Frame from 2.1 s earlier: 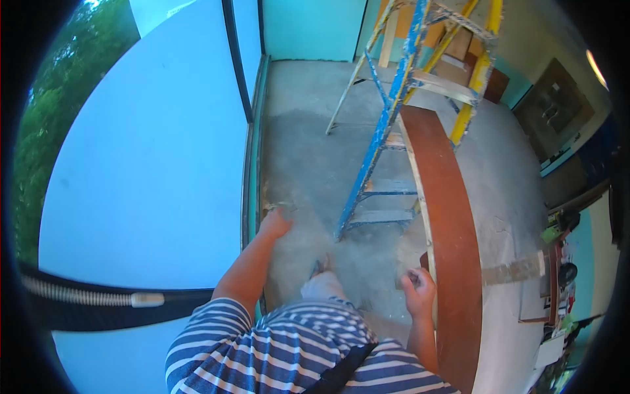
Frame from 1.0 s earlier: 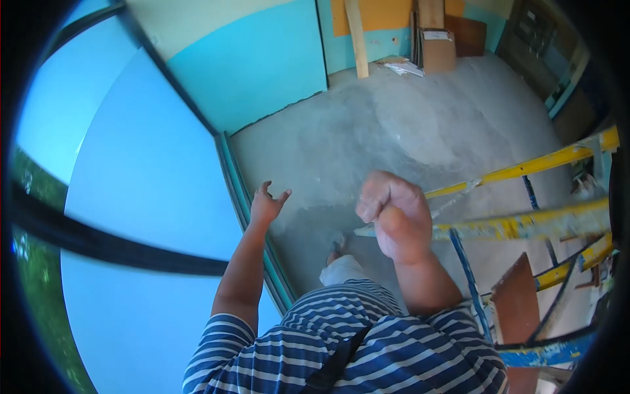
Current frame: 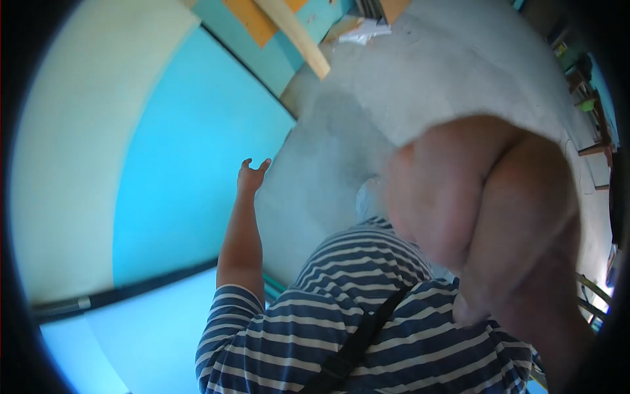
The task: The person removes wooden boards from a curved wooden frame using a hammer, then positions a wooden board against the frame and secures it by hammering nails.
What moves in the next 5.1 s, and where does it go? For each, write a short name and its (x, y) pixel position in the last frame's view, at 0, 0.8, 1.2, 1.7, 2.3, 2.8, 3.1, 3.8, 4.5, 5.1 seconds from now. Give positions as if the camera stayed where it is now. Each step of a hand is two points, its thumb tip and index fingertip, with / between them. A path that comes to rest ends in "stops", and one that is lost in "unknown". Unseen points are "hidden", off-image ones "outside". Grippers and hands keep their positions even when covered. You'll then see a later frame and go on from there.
pale plywood board: (293, 32) (293, 32) (293, 32) (354, 31) (417, 279) outside outside outside (522, 349) (521, 329)
left hand: (271, 163)/(250, 162) (267, 8)/(264, 16) outside/(295, 2) (342, 12)/(344, 10) (424, 266)/(432, 264) outside outside outside/(512, 393) (524, 376)/(525, 373) (530, 349)/(531, 347)
right hand: (536, 355)/(465, 288) (415, 140)/(407, 160) (357, 155)/(347, 176) (328, 194)/(316, 205) (351, 300)/(347, 305) outside outside outside (531, 381)/(529, 381) (539, 354)/(539, 354)

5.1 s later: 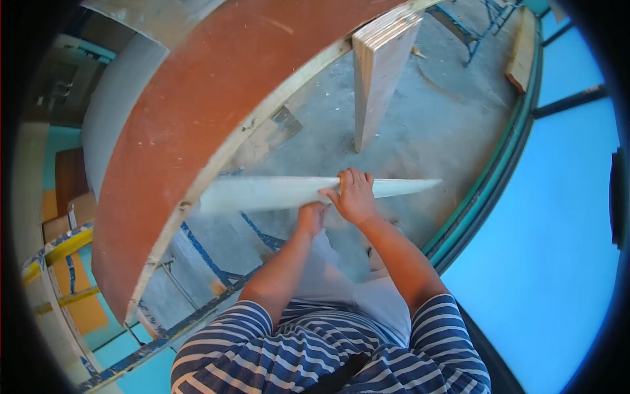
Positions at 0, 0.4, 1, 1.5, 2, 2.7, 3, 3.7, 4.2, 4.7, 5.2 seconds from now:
pale plywood board: (313, 191) (300, 148) (278, 114) (281, 107) (266, 132) (273, 123) (273, 122) (268, 137) (274, 136) (272, 135) (295, 161)
left hand: (323, 204)/(323, 196) (291, 154)/(294, 144) (251, 107)/(251, 97) (255, 106)/(253, 99) (239, 133)/(243, 125) (256, 126)/(262, 116) (257, 130)/(262, 117) (223, 137)/(208, 139) (210, 83)/(217, 80) (210, 79)/(223, 81) (244, 120)/(230, 115)
right hand: (323, 191)/(341, 177) (317, 160)/(319, 138) (334, 140)/(341, 139) (350, 147)/(360, 141) (350, 166)/(360, 159) (368, 163)/(370, 162) (371, 162)/(372, 161) (361, 167)/(363, 165) stops

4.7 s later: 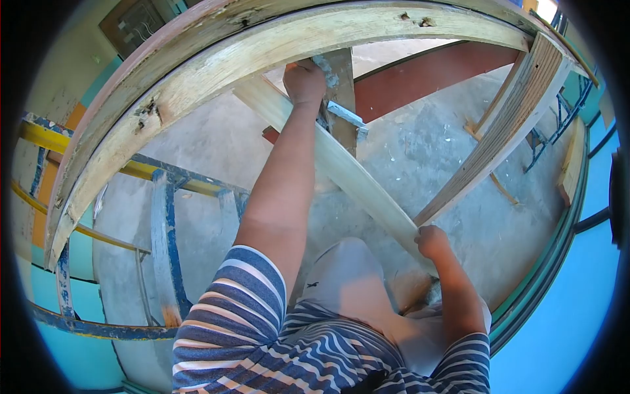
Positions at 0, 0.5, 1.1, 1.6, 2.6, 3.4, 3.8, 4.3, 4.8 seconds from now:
pale plywood board: (337, 164) (350, 210) (363, 216) (363, 216) (363, 216) (363, 216) (363, 216) (363, 216) (376, 231)
claw hammer with wooden handle: (571, 52) (571, 52) (571, 52) (565, 45) (307, 179) (261, 139) (282, 134) (290, 200) (306, 254)
left hand: (301, 49)/(311, 67) (330, 102)/(314, 88) (485, 189)/(494, 164) (416, 222)/(413, 213) (334, 214)/(321, 197) (259, 142)/(255, 134) (283, 140)/(276, 132) (299, 219)/(292, 218) (313, 264)/(302, 261)
right hand: (418, 240)/(420, 237) (420, 244)/(420, 242) (526, 175)/(527, 174) unknown

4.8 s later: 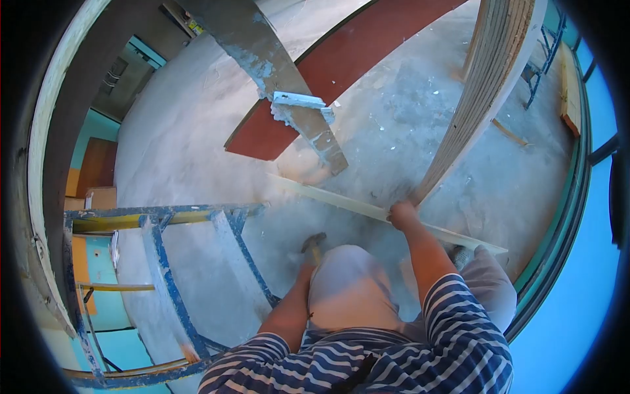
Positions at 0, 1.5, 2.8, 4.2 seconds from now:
pale plywood board: (379, 213) (339, 122) (349, 132) (366, 136)
left hand: (323, 261)/(313, 260) (289, 97)/(260, 89) (347, 117)/(277, 102) (348, 120)/(277, 100)
right hand: (389, 218)/(396, 208) (419, 172)/(430, 169) (447, 156)/(503, 112) (438, 185)/(488, 139)

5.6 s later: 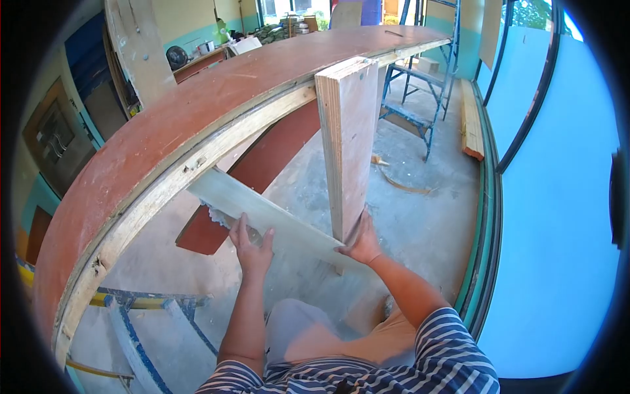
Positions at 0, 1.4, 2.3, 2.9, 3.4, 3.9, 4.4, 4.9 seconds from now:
pale plywood board: (290, 231) (307, 238) (287, 281) (343, 267) (247, 204) (253, 231) (242, 228) (240, 229)
claw hammer with wooden handle: hidden hidden hidden (298, 296) (284, 311) (275, 322) (268, 329) (179, 259)
small metal nail: hidden hidden hidden (386, 171) (298, 176) (174, 189) (171, 179) (170, 178)
left hand: (271, 233)/(243, 215) (287, 233)/(252, 219) (250, 263)/(234, 257) (264, 253)/(248, 247) (282, 237)/(250, 222) (252, 307)/(239, 300) (280, 346)/(276, 345) (206, 283)/(193, 275)
right hand: (338, 250)/(368, 206) (409, 226)/(414, 217) (410, 195)/(409, 197) (393, 181)/(387, 172) (258, 248)/(244, 245) (179, 188)/(177, 184) (171, 183)/(174, 177) (171, 180)/(174, 177)

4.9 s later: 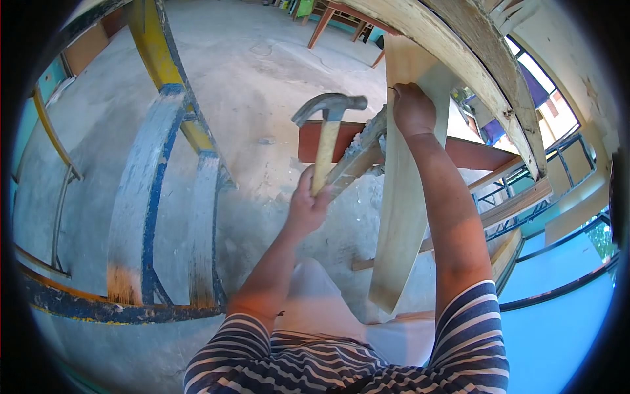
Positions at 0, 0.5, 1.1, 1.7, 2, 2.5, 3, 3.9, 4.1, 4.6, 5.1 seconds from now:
pale plywood board: (404, 182) (402, 181) (404, 179) (403, 181) (409, 178) (411, 174) stops
claw hammer with wooden handle: (326, 143) (364, 125) (358, 124) (367, 126) (367, 127) (368, 124) (371, 125) (375, 127) (358, 126) (384, 125) (346, 136)
left hand: (329, 187)/(317, 167) (369, 161)/(355, 147) (372, 159)/(355, 140) (374, 160)/(356, 143) (372, 163)/(355, 145) (372, 159)/(353, 141) (372, 157)/(358, 140) (373, 158)/(357, 141) (374, 159)/(358, 144) (391, 162)/(376, 150) (380, 161)/(367, 157)
right hand: (399, 93)/(397, 92) (400, 93)/(398, 93) (401, 93)/(399, 93) (401, 94)/(399, 94) (424, 92)/(438, 77) (431, 74)/(438, 64) (433, 68)/(439, 59) (417, 70)/(434, 65) (418, 73)/(434, 67) (421, 76)/(433, 72) (420, 68)/(431, 65)

